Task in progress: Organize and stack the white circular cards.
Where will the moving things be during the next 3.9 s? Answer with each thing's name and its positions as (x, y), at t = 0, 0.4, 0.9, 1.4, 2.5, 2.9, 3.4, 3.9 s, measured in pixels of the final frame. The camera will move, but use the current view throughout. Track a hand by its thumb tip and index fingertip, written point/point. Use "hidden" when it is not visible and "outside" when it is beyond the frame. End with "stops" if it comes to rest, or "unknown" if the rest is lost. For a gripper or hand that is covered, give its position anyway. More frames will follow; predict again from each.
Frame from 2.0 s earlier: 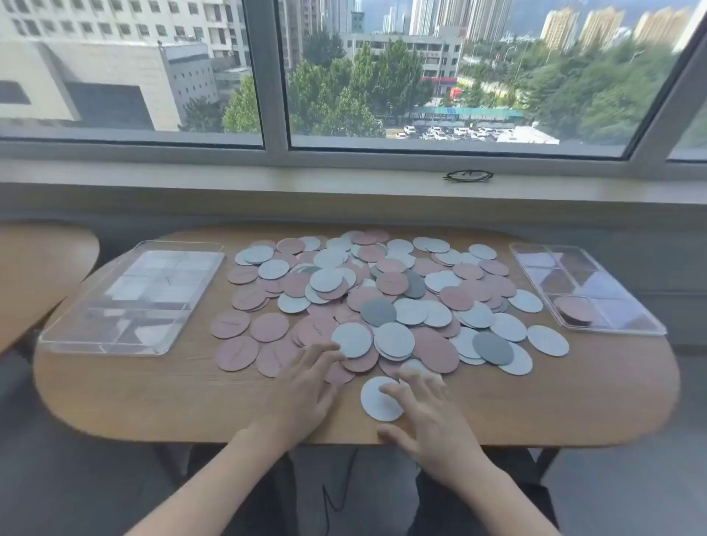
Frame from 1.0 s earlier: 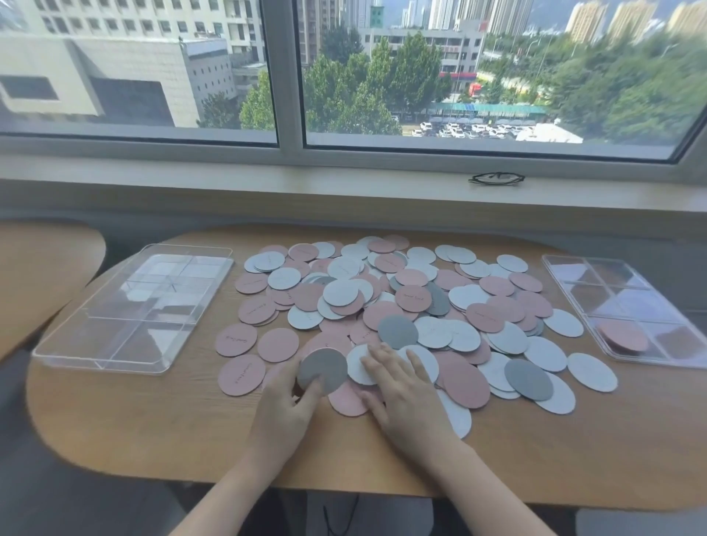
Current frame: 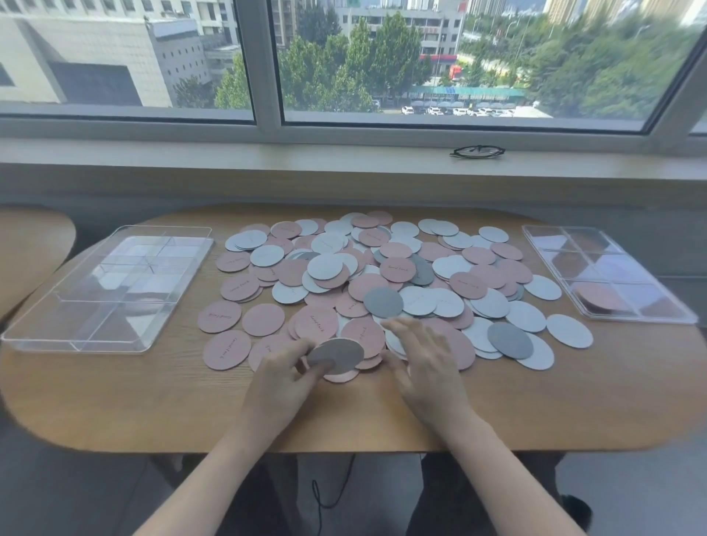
stack of white circular cards: (336, 356) (339, 362) (353, 371) (373, 377) stops
white circular card: (418, 301) (418, 301) (418, 301) (418, 301) (418, 301) (418, 301) (414, 302) (403, 320)
left hand: (330, 362)/(321, 365) (335, 367)/(331, 366) (346, 379)/(355, 368) (369, 382)/(369, 371) (366, 385)/(372, 352) (364, 379)/(363, 376) stops
right hand: (383, 352)/(383, 325) (403, 357)/(404, 333) (415, 344)/(408, 336) (383, 385)/(385, 340) (392, 374)/(384, 360) (392, 327)/(407, 296) (391, 320)/(400, 310) (423, 315)/(416, 312)

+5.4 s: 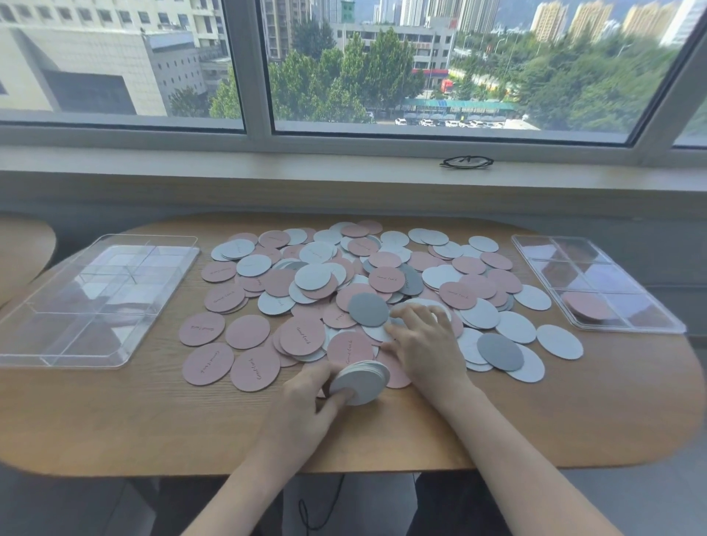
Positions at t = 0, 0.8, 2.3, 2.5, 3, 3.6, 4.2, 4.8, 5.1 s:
white circular card: (434, 309) (434, 309) (434, 309) (425, 312) (431, 317) (437, 323) hidden hidden hidden
left hand: (350, 393)/(353, 379) (347, 392)/(347, 367) (349, 395)/(353, 352) (347, 393)/(358, 363) (347, 392)/(357, 369) (348, 395)/(358, 374) (346, 390)/(347, 349) (345, 390)/(352, 367) (345, 390)/(352, 367)
right hand: (386, 345)/(395, 334) (371, 384)/(364, 347) (358, 393)/(346, 345) (413, 314)/(408, 301) (427, 318)/(439, 312) (445, 341)/(449, 331) (371, 378)/(363, 350) (409, 338)/(414, 328) (405, 356)/(404, 328)

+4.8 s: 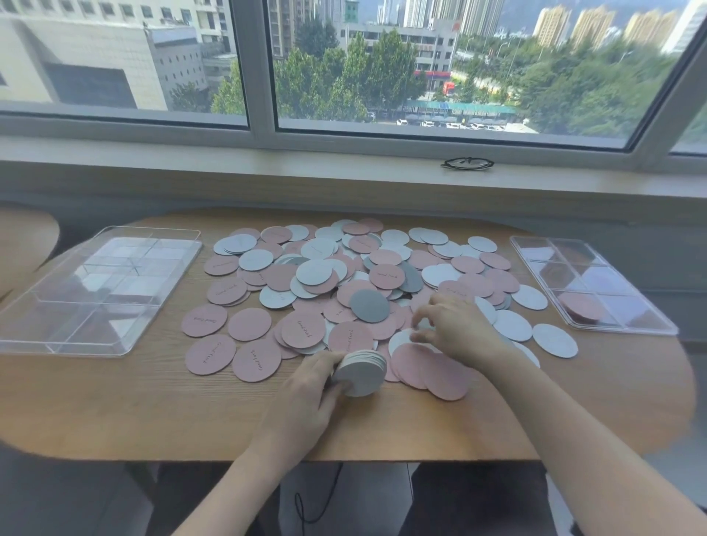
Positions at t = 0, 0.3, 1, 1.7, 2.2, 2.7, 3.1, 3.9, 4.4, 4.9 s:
stack of white circular cards: (360, 372) (360, 373) (360, 372) (361, 374) (362, 376) (393, 362) stops
white circular card: (404, 340) (404, 340) (424, 316) (420, 338) hidden hidden hidden hidden hidden hidden
white circular card: hidden hidden hidden hidden hidden hidden (301, 333) (287, 315) hidden hidden
left hand: (345, 383)/(353, 360) (345, 382)/(353, 360) (347, 382)/(353, 362) (346, 383)/(356, 363) (353, 381)/(358, 347) (318, 353)/(318, 331) (302, 347)/(296, 325) (292, 320)/(291, 320) (364, 349)/(376, 349) (363, 340)/(335, 325)
right hand: (408, 334)/(413, 324) (404, 352)/(404, 324) (416, 314)/(432, 314) (420, 334)/(424, 324) (360, 386)/(352, 348) (389, 373)/(384, 339) (388, 372)/(385, 337) (385, 373)/(387, 334) (384, 375)/(397, 339) (385, 373)/(385, 344)

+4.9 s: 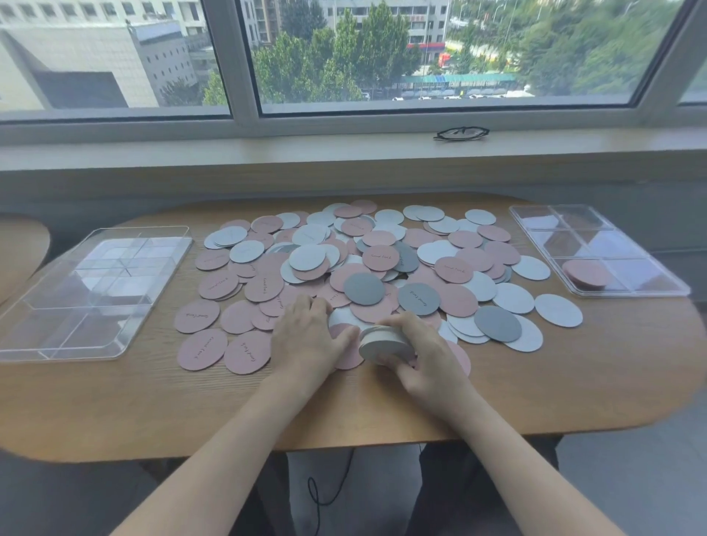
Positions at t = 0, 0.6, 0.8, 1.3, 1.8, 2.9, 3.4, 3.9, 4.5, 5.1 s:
white circular card: (340, 318) (318, 314) (319, 314) (358, 334) (357, 334) hidden hidden hidden hidden hidden
white circular card: hidden hidden hidden hidden hidden hidden (329, 321) (329, 321) (336, 323) (349, 329)
left hand: (357, 325)/(328, 312) (315, 319)/(311, 308) (327, 318)/(315, 309) (326, 317)/(335, 309) (342, 324)/(315, 307) (346, 329)/(366, 318) (371, 349)/(371, 308) (384, 353)/(365, 296) (337, 320)/(315, 307) (333, 327)/(332, 319)
right hand: (380, 356)/(378, 326) (381, 357)/(377, 328) (382, 356)/(375, 328) (386, 356)/(379, 321) (384, 356)/(379, 323) (383, 353)/(377, 311) (382, 353)/(385, 304) (388, 362)/(372, 311) (387, 360)/(379, 323) (375, 358)/(369, 310)

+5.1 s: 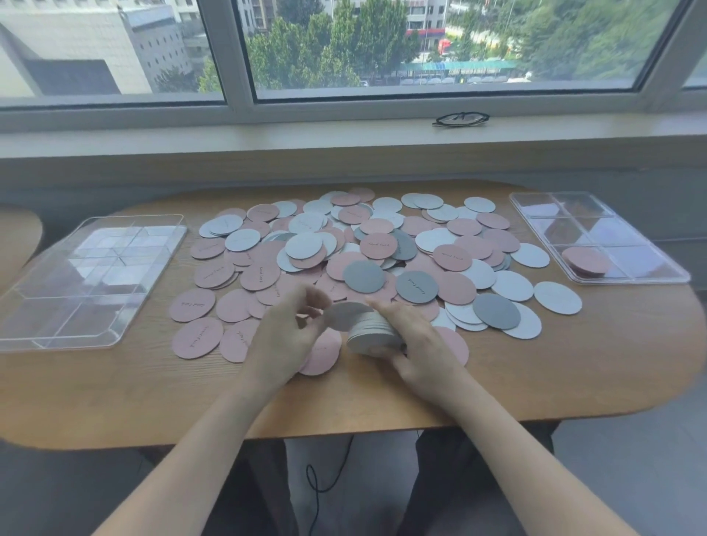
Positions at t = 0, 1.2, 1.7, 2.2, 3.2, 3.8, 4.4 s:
stack of white circular cards: (374, 335) (356, 339) (362, 345) (363, 345) stops
white circular card: (462, 313) hidden (458, 311) (405, 308) hidden hidden hidden
white circular card: hidden hidden (444, 320) (444, 320) (444, 320) (450, 323) (457, 327)
pink circular card: hidden (435, 351) (435, 351) (435, 351) (435, 351) (423, 299) (442, 293)
left hand: (329, 315)/(328, 306) (350, 347)/(347, 316) (356, 355)/(351, 322) (356, 355)/(357, 322) (362, 357)/(357, 321) stops
right hand: (373, 345)/(367, 297) (429, 304)/(427, 298) (466, 321)/(470, 316) (430, 294)/(420, 292) (429, 320)/(459, 311) (446, 309)/(466, 284) (447, 338)/(450, 328)

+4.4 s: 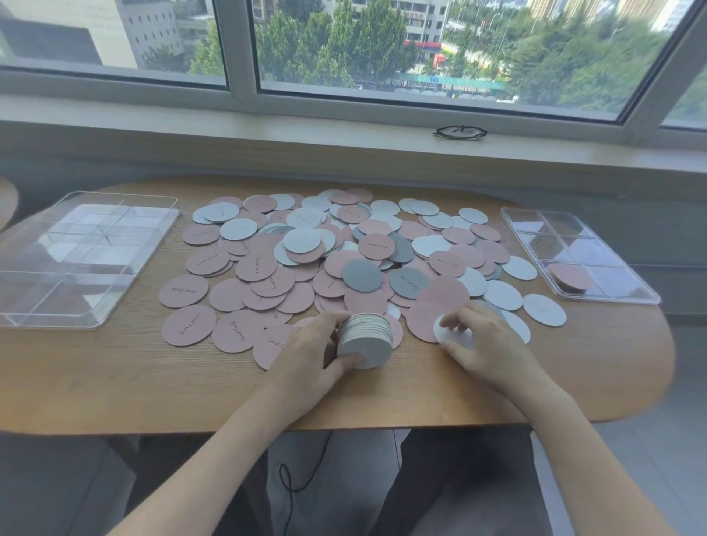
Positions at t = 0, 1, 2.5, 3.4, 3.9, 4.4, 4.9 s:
stack of white circular cards: (366, 340) (364, 342) (354, 333) (355, 334) (355, 335) (355, 333) (352, 328)
white circular card: (451, 330) (367, 320) hidden hidden hidden hidden hidden
white circular card: hidden hidden (390, 310) (395, 321) (394, 327) (397, 305) hidden
left hand: (359, 355)/(353, 319) (361, 358)/(347, 325) (354, 349)/(341, 314) (355, 351)/(341, 316) (355, 351)/(342, 317) (350, 350)/(338, 313) (346, 344)/(337, 293)
right hand: (440, 341)/(444, 331) (388, 314)/(379, 316) (372, 317)/(399, 300) (380, 330)/(393, 325) (394, 342)/(391, 328) (405, 292)/(402, 297) (346, 348)/(349, 294)

